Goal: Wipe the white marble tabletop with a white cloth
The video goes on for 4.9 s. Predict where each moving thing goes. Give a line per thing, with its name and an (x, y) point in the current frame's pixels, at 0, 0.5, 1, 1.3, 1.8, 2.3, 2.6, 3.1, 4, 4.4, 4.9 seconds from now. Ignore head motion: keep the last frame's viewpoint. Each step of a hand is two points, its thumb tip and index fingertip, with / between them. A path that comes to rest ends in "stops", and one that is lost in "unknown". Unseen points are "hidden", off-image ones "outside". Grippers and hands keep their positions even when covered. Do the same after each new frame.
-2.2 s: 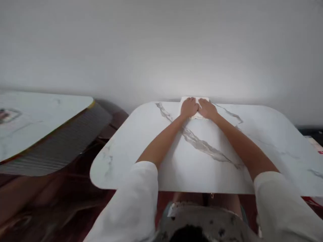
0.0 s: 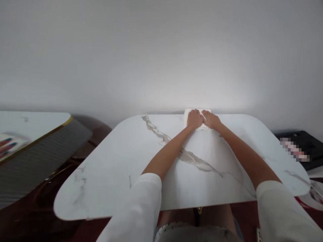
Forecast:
white cloth: (198, 119) (210, 121) (208, 152) (215, 181) (225, 141) (215, 117) (225, 125) (232, 158) (232, 131) (230, 119) (256, 129)
left hand: (200, 115)/(199, 113) (213, 118)/(211, 114) (211, 148)/(211, 138) (219, 180)/(216, 161) (226, 137)/(224, 129) (217, 114)/(213, 109) (229, 121)/(226, 114) (237, 156)/(232, 142) (237, 128)/(233, 120) (235, 116)/(232, 111) (263, 128)/(259, 121)
right hand: (202, 117)/(202, 111) (214, 120)/(215, 114) (215, 153)/(215, 139) (223, 182)/(220, 160) (232, 140)/(228, 129) (220, 116)/(218, 110) (232, 123)/(229, 116) (241, 156)/(237, 142) (238, 128)/(236, 121) (236, 117)/(234, 112) (263, 129)/(260, 122)

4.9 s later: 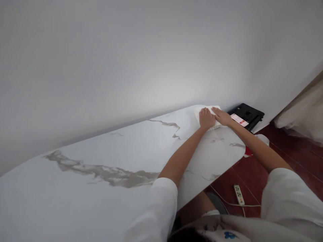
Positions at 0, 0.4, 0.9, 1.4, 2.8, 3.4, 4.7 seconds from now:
white cloth: (208, 117) (227, 139) (169, 190) outside (31, 188) outside (89, 145)
left hand: (212, 115)/(209, 109) (230, 136)/(226, 127) (167, 189)/(166, 169) outside (31, 186)/(46, 168) outside (82, 142)/(91, 136)
right hand: (213, 115)/(210, 109) (232, 137)/(228, 127) (171, 190)/(170, 168) outside (23, 199)/(39, 172) outside (82, 148)/(85, 137)

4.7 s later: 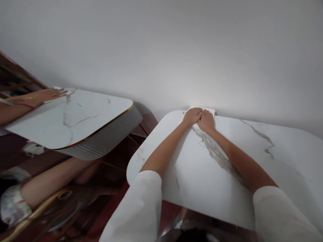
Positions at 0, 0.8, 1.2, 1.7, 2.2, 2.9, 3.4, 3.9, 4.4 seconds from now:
white cloth: (201, 117) (177, 186) (209, 157) (204, 120) (221, 124) (225, 205) (232, 150) (230, 122) (231, 136)
left hand: (201, 113)/(204, 112) (180, 181)/(182, 161) (209, 153)/(210, 144) (206, 115)/(207, 114) (223, 122)/(223, 117) (227, 202)/(229, 177) (231, 144)/(238, 139) (231, 120)/(232, 118) (231, 132)/(235, 127)
right hand: (200, 117)/(202, 111) (181, 191)/(182, 166) (209, 159)/(209, 144) (206, 120)/(206, 112) (222, 125)/(223, 117) (232, 210)/(226, 183) (236, 150)/(236, 137) (234, 122)/(232, 115) (235, 136)/(237, 127)

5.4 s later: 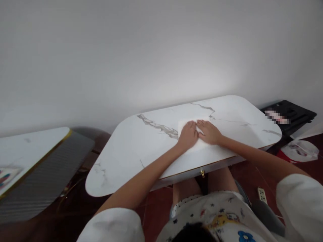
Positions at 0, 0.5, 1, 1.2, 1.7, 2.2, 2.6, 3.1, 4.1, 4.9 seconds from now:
white cloth: (195, 135) (188, 110) (204, 112) (206, 121) (224, 148) (224, 124) (212, 111) (216, 104) (254, 125) (219, 101)
left hand: (195, 132)/(197, 124) (189, 108)/(190, 105) (205, 109)/(205, 104) (207, 117)/(206, 111) (225, 143)/(224, 131) (228, 119)/(228, 114) (211, 107)/(211, 103) (219, 102)/(217, 97) (258, 121)/(254, 113) (221, 98)/(221, 96)
right hand: (199, 134)/(196, 124) (191, 109)/(189, 103) (207, 110)/(205, 104) (210, 119)/(207, 111) (229, 145)/(222, 132) (231, 123)/(226, 114) (213, 108)/(210, 103) (219, 103)/(216, 98) (258, 124)/(253, 115) (223, 100)/(220, 96)

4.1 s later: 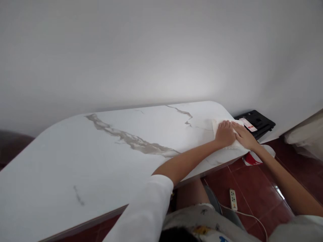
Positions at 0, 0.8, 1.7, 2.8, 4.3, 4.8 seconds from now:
white cloth: (230, 134) (199, 106) (71, 126) (23, 207) (48, 190) (96, 187)
left hand: (233, 131)/(231, 123) (201, 103)/(201, 100) (64, 124)/(73, 116) (19, 191)/(35, 171) (46, 176)/(62, 157) (90, 177)/(96, 160)
right hand: (233, 133)/(229, 124) (203, 105)/(201, 100) (65, 124)/(67, 115) (22, 200)/(25, 175) (44, 186)/(52, 161) (91, 185)/(92, 163)

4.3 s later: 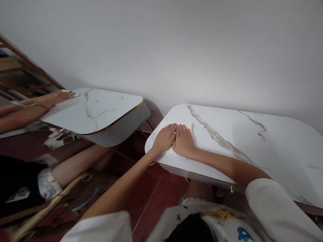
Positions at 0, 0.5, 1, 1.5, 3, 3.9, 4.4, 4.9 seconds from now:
white cloth: (173, 140) (191, 150) (193, 116) (206, 110) (202, 120) (214, 124) (194, 158) (215, 136)
left hand: (175, 132)/(179, 125) (191, 143)/(193, 134) (191, 112)/(195, 109) (206, 108)/(209, 105) (203, 116)/(205, 111) (215, 121)/(218, 116) (197, 153)/(199, 141) (219, 131)/(220, 125)
right hand: (175, 137)/(177, 126) (192, 148)/(192, 135) (193, 115)/(195, 109) (206, 110)/(208, 104) (203, 120)/(205, 112) (215, 125)/(218, 117) (197, 158)/(197, 142) (219, 136)/(218, 125)

